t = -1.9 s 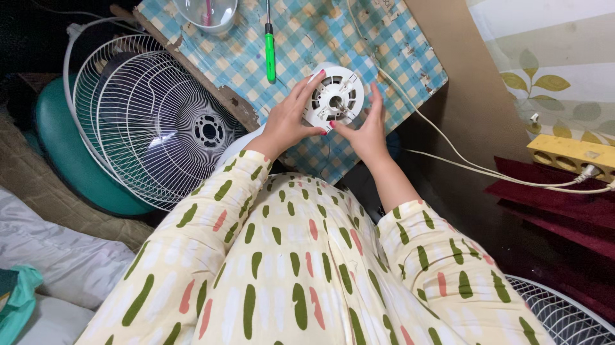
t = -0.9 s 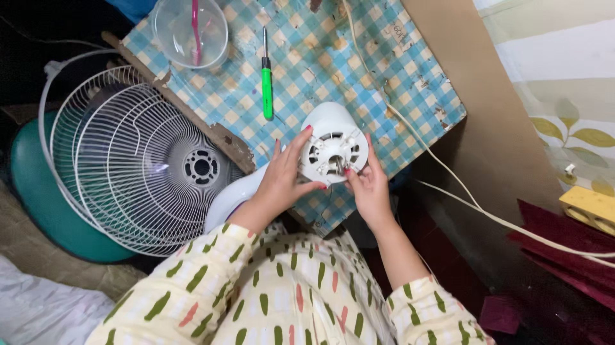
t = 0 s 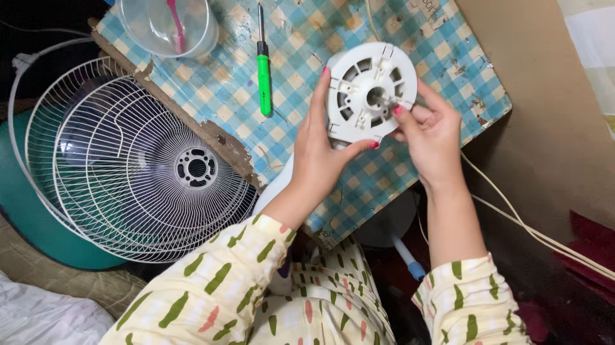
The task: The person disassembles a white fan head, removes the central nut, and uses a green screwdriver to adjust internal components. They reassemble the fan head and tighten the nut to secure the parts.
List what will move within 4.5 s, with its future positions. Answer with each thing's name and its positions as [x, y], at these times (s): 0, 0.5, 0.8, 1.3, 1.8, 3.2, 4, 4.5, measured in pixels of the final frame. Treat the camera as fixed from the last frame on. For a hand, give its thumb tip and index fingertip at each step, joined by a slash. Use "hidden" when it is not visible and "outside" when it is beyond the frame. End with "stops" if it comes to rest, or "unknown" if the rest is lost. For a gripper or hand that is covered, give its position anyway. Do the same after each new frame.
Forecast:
white fan head with purple control panel: [372, 98] [376, 93] [373, 94] [344, 97] [299, 138] [290, 167] [285, 166] [285, 158]
left hand: [376, 147]/[324, 68] [379, 138]/[332, 63] [376, 140]/[329, 63] [349, 137]/[277, 71] [298, 187]/[232, 96] [295, 207]/[237, 119] [293, 205]/[233, 120] [291, 199]/[235, 118]
right hand: [395, 106]/[408, 73] [301, 212]/[315, 185] [287, 195]/[303, 171] [322, 218]/[330, 184] [331, 248]/[324, 205] [336, 171]/[344, 128] [304, 144]/[298, 133] [305, 136]/[302, 128]

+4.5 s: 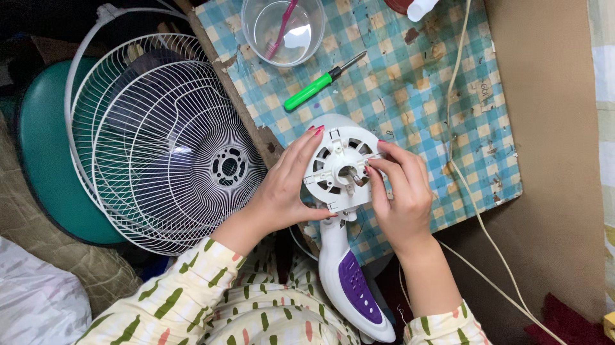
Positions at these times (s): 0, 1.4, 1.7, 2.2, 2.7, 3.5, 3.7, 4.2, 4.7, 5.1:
white fan head with purple control panel: [344, 180] [344, 184] [343, 182] [336, 188] [331, 177] [342, 187] [342, 187] [339, 178] [345, 186] [342, 185]
left hand: [331, 217]/[319, 133] [332, 220]/[339, 130] [333, 222]/[342, 128] [328, 217]/[361, 129] [319, 207]/[344, 118] [328, 216]/[364, 130] [327, 214]/[373, 134] [321, 203]/[368, 124] [323, 208]/[392, 137] [323, 208]/[388, 134]
right hand: [370, 168]/[373, 161] [391, 159]/[384, 156] [384, 154]/[378, 152] [347, 222]/[343, 221] [357, 215]/[357, 216] [350, 218]/[349, 214] [349, 216]/[346, 213] [348, 215]/[347, 211] [345, 216]/[346, 209] [346, 217]/[343, 215]

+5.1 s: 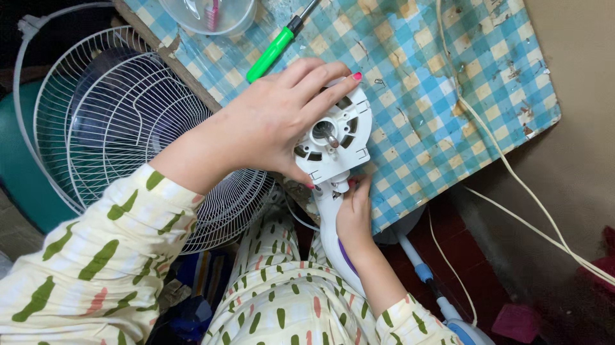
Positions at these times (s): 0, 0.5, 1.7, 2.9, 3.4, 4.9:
small metal screw: hidden hidden [335, 155] [334, 150] [359, 142] [303, 154]
left hand: [305, 183]/[359, 72] [312, 182]/[357, 76] [301, 186]/[350, 77] [303, 186]/[350, 78] [310, 183]/[350, 74] [309, 169]/[349, 76]
right hand: [352, 180]/[350, 178] [354, 182]/[353, 178] [333, 166]/[340, 159] [331, 156]/[344, 151] [367, 146]/[370, 140] [308, 161]/[313, 156]

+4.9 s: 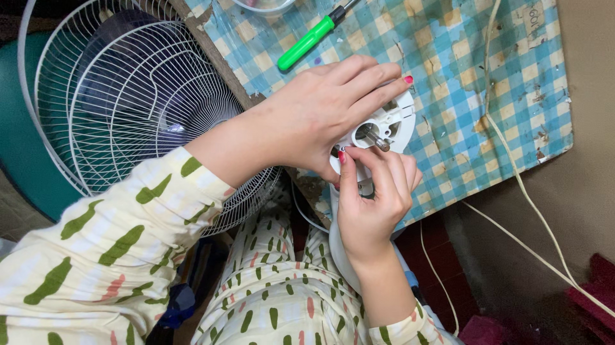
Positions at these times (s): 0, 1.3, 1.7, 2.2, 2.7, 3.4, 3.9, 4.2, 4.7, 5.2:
white fan head with purple control panel: [373, 137] [364, 144] [375, 119] [372, 119] [383, 95] [387, 92] [373, 129] [378, 122] stops
green screwdriver: [320, 30] [320, 30] [320, 30] [320, 30] outside [335, 6] [538, 289] [433, 259] [403, 218] [407, 217]
left hand: [338, 165]/[407, 78] [328, 183]/[419, 70] [357, 166]/[387, 32] [354, 142]/[356, 22] [342, 106]/[350, 31] [352, 103]/[361, 29] [354, 151]/[359, 43] [356, 148]/[360, 41] stops
right hand: [341, 156]/[349, 152] [338, 212]/[387, 180] [342, 193]/[367, 173] [403, 156]/[411, 162] [293, 46]/[292, 32] [284, 23]/[282, 14] outside [474, 325]/[474, 296] [438, 273]/[437, 244] [440, 273]/[438, 241]

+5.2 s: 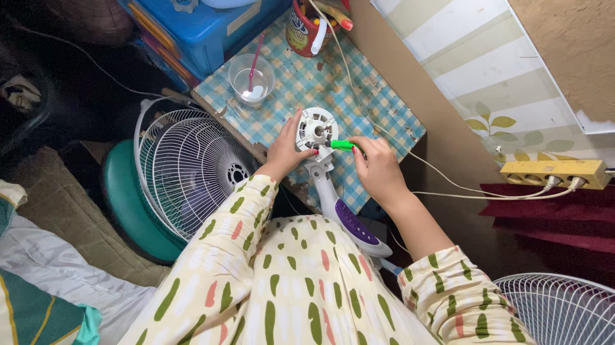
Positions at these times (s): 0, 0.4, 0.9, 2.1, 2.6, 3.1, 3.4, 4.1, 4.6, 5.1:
right hand: [355, 150]/[349, 142] [352, 152]/[348, 142] [339, 151]/[340, 135] [341, 150]/[342, 134] [345, 157]/[347, 132] [329, 148]/[349, 136] [334, 150]/[339, 137] [336, 138]/[351, 138] [335, 148]/[352, 142] [339, 147]/[341, 136]

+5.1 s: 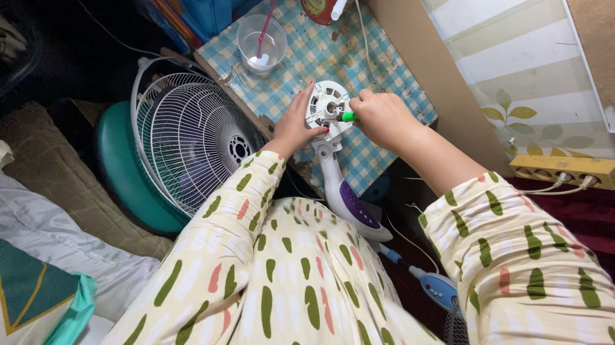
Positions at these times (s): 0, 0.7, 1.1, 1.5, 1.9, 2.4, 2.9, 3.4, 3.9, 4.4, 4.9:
green screwdriver: [347, 117] [343, 115] [345, 119] [346, 119] [346, 119] [344, 121] [344, 118] [343, 116] [354, 117] [351, 124] [358, 126]
right hand: [355, 124]/[358, 112] [346, 124]/[360, 117] [361, 122]/[356, 109] [349, 119]/[363, 122] [360, 123]/[357, 114] [354, 131]/[350, 113] [358, 125]/[352, 106] [345, 116]/[360, 116] [355, 125]/[372, 124] [367, 133]/[364, 126] [357, 126]/[375, 124]

